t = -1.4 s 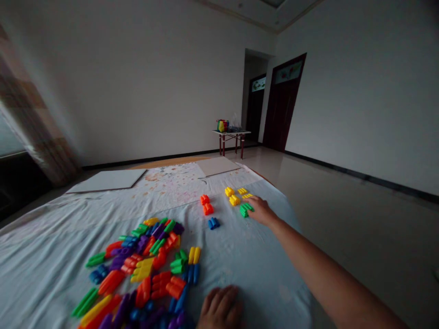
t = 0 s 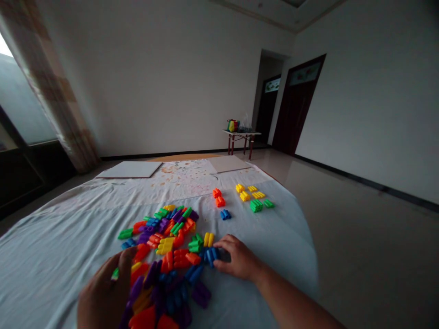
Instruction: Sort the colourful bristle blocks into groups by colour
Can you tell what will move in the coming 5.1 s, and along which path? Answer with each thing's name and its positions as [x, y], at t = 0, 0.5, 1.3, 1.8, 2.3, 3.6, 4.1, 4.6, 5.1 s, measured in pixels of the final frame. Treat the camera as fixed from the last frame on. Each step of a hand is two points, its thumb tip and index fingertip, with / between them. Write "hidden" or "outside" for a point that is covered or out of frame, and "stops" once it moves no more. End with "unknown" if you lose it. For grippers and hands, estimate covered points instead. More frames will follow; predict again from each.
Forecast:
blue bristle block: [214, 255] [219, 250] [224, 244] [235, 242] [228, 209] [224, 214] stops
left hand: [133, 257]/[134, 256] [104, 266]/[109, 262] [130, 259]/[132, 259] unknown
right hand: [216, 267]/[213, 248] [223, 260]/[218, 241] [228, 254]/[222, 236] [236, 250]/[231, 231] [226, 214]/[229, 206] [197, 255]/[195, 244] [187, 264]/[183, 250] [182, 224]/[175, 215] [193, 242]/[183, 226]

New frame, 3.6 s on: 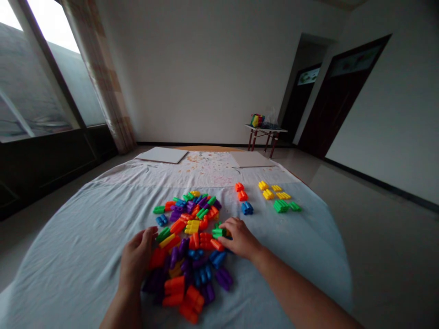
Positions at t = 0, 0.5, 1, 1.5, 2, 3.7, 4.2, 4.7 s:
purple bristle block: hidden hidden hidden [211, 217] [206, 225] [264, 235] stops
left hand: [153, 229]/[157, 231] [151, 229]/[155, 228] [157, 224]/[158, 227] [154, 225]/[156, 226] [203, 232]/[204, 218] unknown
right hand: [220, 239]/[219, 229] [212, 245]/[209, 232] [208, 209]/[202, 199] [217, 227]/[209, 211] [220, 232]/[213, 221] [265, 245]/[259, 227] [261, 240]/[259, 226] [263, 232]/[261, 223]

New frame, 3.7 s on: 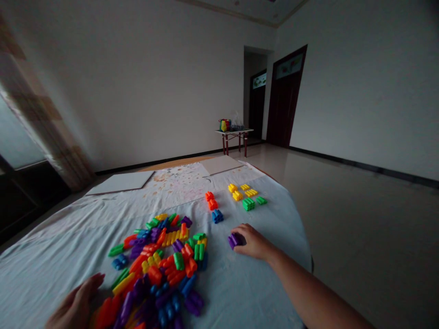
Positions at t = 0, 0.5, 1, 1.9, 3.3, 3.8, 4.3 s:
purple bristle block: hidden hidden hidden hidden [207, 267] [242, 228] [244, 235]
right hand: [237, 251]/[230, 234] [233, 247]/[230, 233] [230, 239]/[228, 230] [175, 280]/[169, 267] [204, 285]/[204, 258] [241, 234]/[239, 223] [244, 244]/[239, 225]

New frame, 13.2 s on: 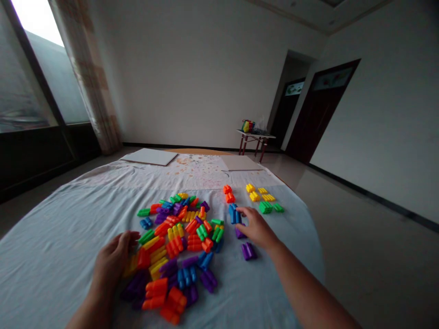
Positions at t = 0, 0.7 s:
right hand: [238, 227]/[234, 212] [238, 209]/[232, 198]

